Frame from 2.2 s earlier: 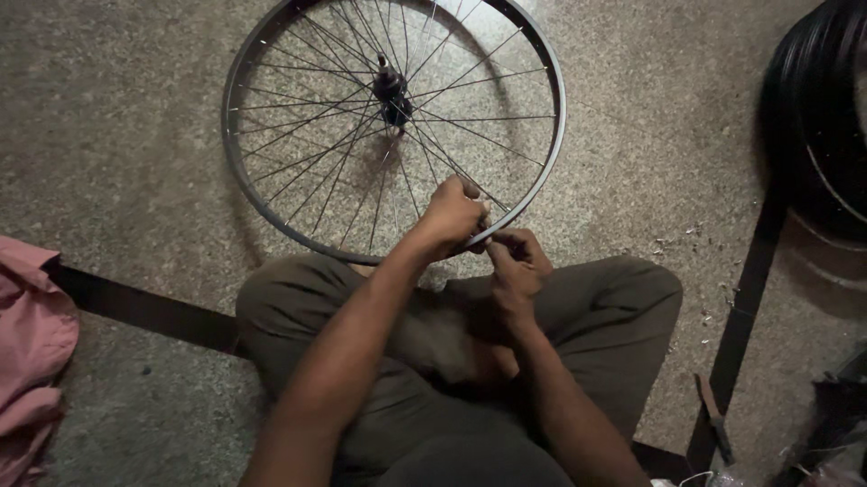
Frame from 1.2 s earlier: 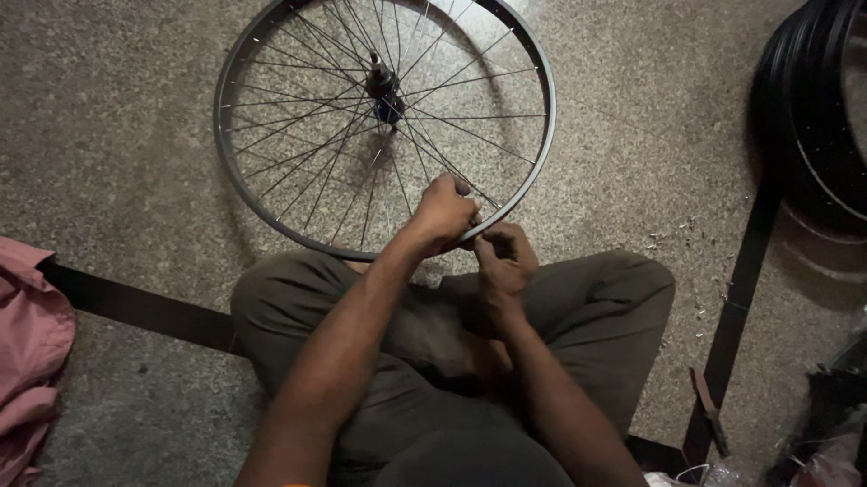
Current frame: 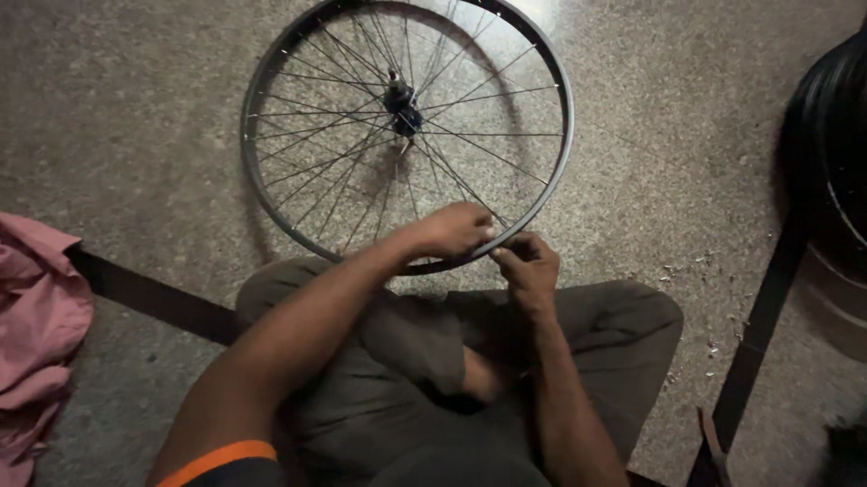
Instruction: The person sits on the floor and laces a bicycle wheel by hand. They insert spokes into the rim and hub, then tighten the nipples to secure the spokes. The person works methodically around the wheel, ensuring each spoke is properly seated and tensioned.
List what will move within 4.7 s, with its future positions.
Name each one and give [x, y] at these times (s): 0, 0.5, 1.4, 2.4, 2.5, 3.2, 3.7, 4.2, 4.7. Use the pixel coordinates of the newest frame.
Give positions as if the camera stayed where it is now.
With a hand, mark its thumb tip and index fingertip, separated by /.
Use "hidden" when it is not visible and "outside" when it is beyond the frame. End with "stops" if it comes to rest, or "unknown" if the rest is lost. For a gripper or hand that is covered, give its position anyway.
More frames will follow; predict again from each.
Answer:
left hand: [497, 233]/[487, 233] [495, 234]/[486, 235] [498, 231]/[491, 233] [494, 214]/[475, 240] [476, 204]/[477, 215] [468, 256]/[444, 270] [458, 259]/[449, 257] [493, 238]/[482, 248] [491, 231]/[480, 240]
right hand: [497, 251]/[503, 247] [499, 252]/[506, 246] [498, 250]/[505, 245] [494, 254]/[500, 251] [494, 253]/[501, 252] [556, 238]/[558, 224] [547, 231]/[546, 228] [556, 230]/[551, 227] [509, 259]/[507, 251]

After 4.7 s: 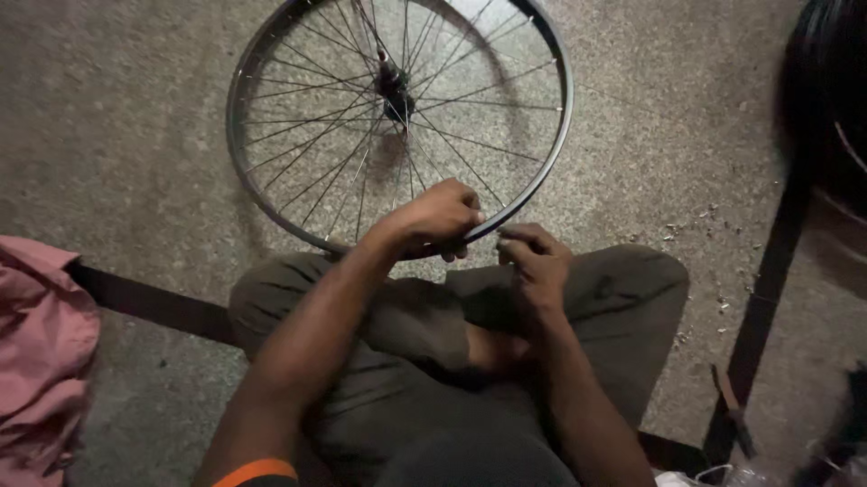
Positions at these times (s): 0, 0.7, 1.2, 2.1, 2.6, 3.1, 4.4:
left hand: [484, 216]/[474, 226] [486, 210]/[479, 228] [485, 210]/[478, 223] [476, 220]/[470, 222] [477, 218]/[465, 224] [478, 218]/[460, 221] [417, 233]/[415, 231]
right hand: [506, 242]/[504, 235] [487, 238]/[490, 232] [487, 233]/[496, 225] [482, 237]/[487, 228] [478, 238]/[483, 231] [478, 237]/[483, 230] [440, 82]/[447, 87]

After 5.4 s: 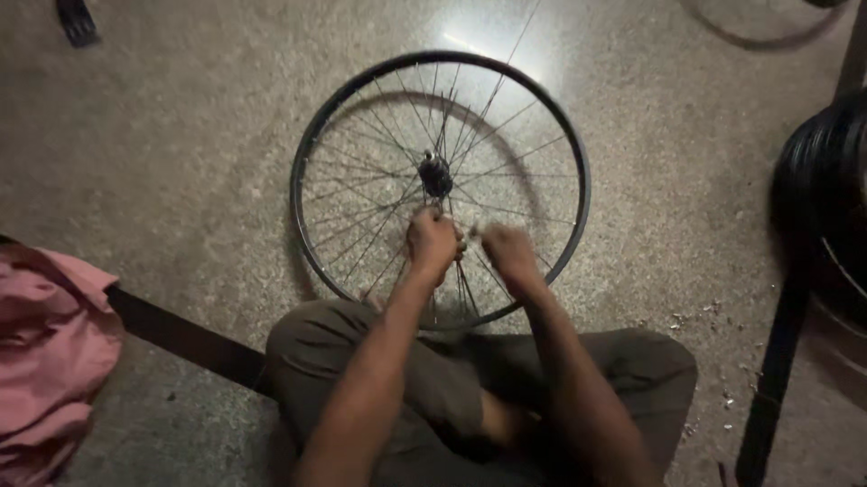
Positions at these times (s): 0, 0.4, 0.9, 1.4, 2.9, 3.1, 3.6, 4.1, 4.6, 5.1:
black spoked bicycle wheel: [440, 188] [447, 186] [448, 195] [442, 199] [444, 187] [445, 189] [449, 187] [449, 186] [446, 194] [466, 191]
left hand: [447, 216]/[454, 224] [442, 212]/[443, 216] [444, 217]/[442, 219] [471, 215]/[469, 207] [468, 194]/[470, 208] [469, 211]/[473, 214] [459, 213]/[468, 219] [459, 282]/[449, 268] [473, 307]/[465, 305] [526, 284]/[516, 296]
right hand: [480, 237]/[479, 236] [454, 164]/[458, 171] [467, 154]/[463, 167] [535, 229]/[529, 231] [508, 243]/[516, 240] [481, 274]/[492, 277] [487, 261]/[496, 252] [462, 295]/[465, 284] [528, 288]/[525, 277] [546, 303]/[546, 293]

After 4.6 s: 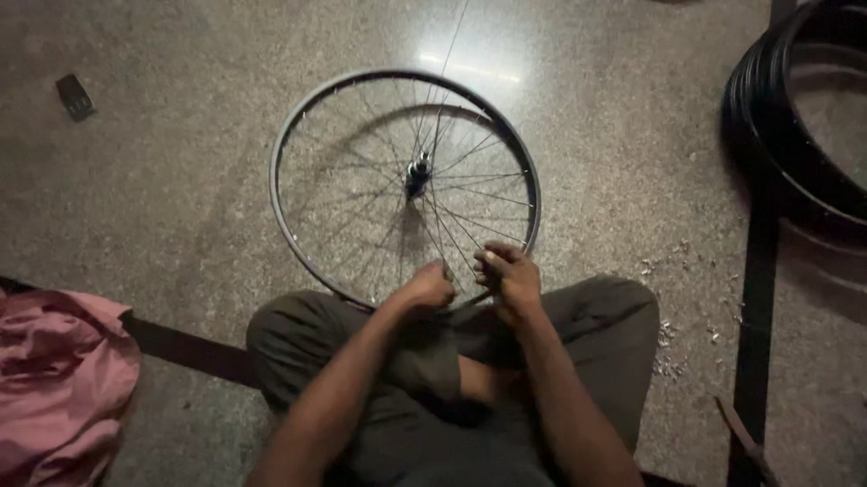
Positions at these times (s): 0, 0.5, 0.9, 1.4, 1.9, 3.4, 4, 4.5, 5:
black spoked bicycle wheel: [406, 187] [411, 175] [415, 169] [411, 173] [411, 180] [406, 180] [409, 184] [411, 186] [408, 192]
left hand: [449, 290]/[442, 289] [482, 253]/[474, 266] [484, 239]/[478, 243] [480, 244]/[474, 248] [482, 246]/[474, 249] [477, 242]/[468, 241] [478, 248]/[469, 250] [478, 253]/[467, 246] [487, 266]/[479, 275]
right hand: [491, 260]/[488, 251] [506, 270]/[505, 261] [497, 275]/[498, 270] [485, 280]/[488, 276] [485, 283]/[488, 280] [482, 280]/[486, 277] [482, 283]/[483, 279] [486, 282]/[498, 276] [490, 281]/[495, 274]

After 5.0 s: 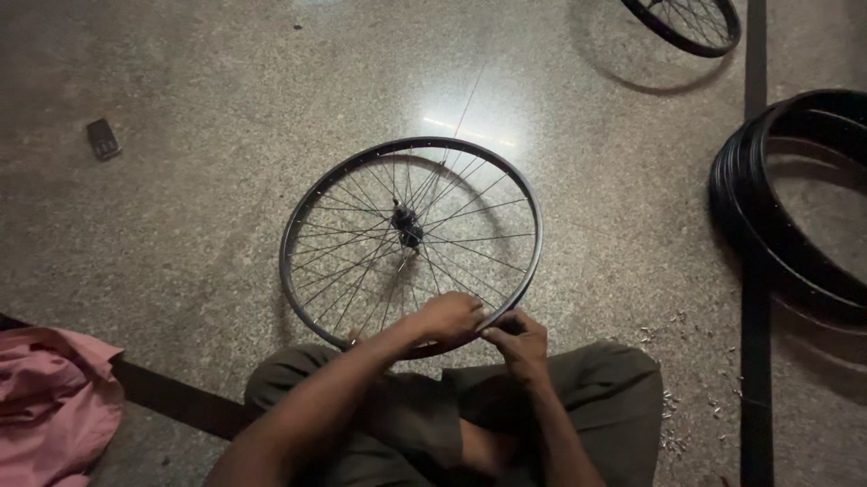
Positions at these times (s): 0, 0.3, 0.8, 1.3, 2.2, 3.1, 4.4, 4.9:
black spoked bicycle wheel: [409, 241] [409, 237] [406, 240] [410, 243] [404, 245] [390, 234] [400, 238] [401, 238]
left hand: [484, 315]/[475, 324] [488, 317]/[476, 324] [484, 317]/[481, 316] [484, 315]/[480, 320] [478, 319]/[469, 322] [469, 300]/[463, 296] [486, 303]/[485, 317] [481, 300]/[481, 311]
right hand: [486, 331]/[491, 324] [489, 331]/[491, 324] [491, 329]/[492, 323] [491, 329]/[493, 323] [479, 331]/[481, 325] [516, 309]/[510, 300] [493, 319]/[495, 313] [484, 317]/[488, 311]

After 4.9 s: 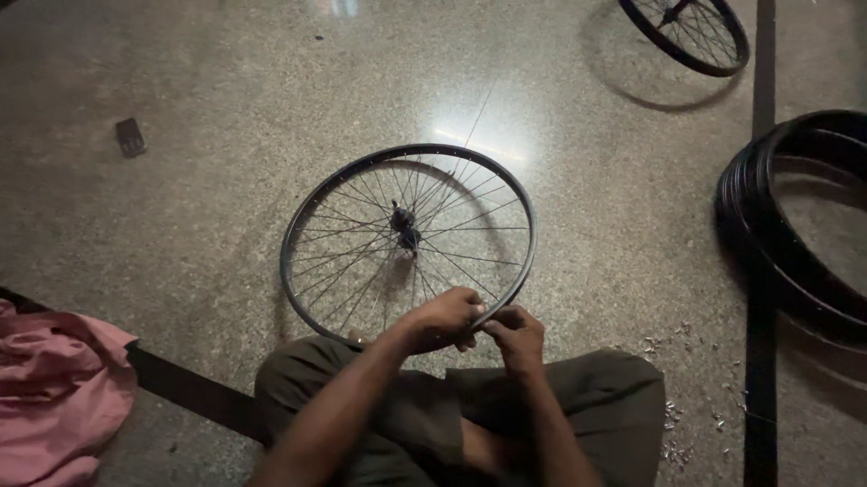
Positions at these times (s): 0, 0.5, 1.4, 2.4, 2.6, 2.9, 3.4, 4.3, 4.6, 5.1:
black spoked bicycle wheel: [408, 243] [411, 242] [410, 241] [409, 244] [406, 239] [405, 233] [392, 234] [384, 231] stops
left hand: [483, 307]/[483, 317] [478, 320]/[473, 318] [480, 310]/[469, 314] [472, 318]/[466, 328] [474, 312]/[454, 333] [464, 325]/[444, 329] [450, 286]/[433, 283] [425, 223]/[435, 225] [426, 239]/[438, 240] [431, 257]/[434, 266]
right hand: [486, 324]/[491, 318] [485, 323]/[488, 318] [482, 327]/[485, 321] [482, 336]/[486, 334] [552, 314]/[548, 304] [528, 304]/[528, 295] [476, 315]/[478, 314] [504, 310]/[505, 312] [498, 307]/[499, 309] [494, 306]/[497, 309]

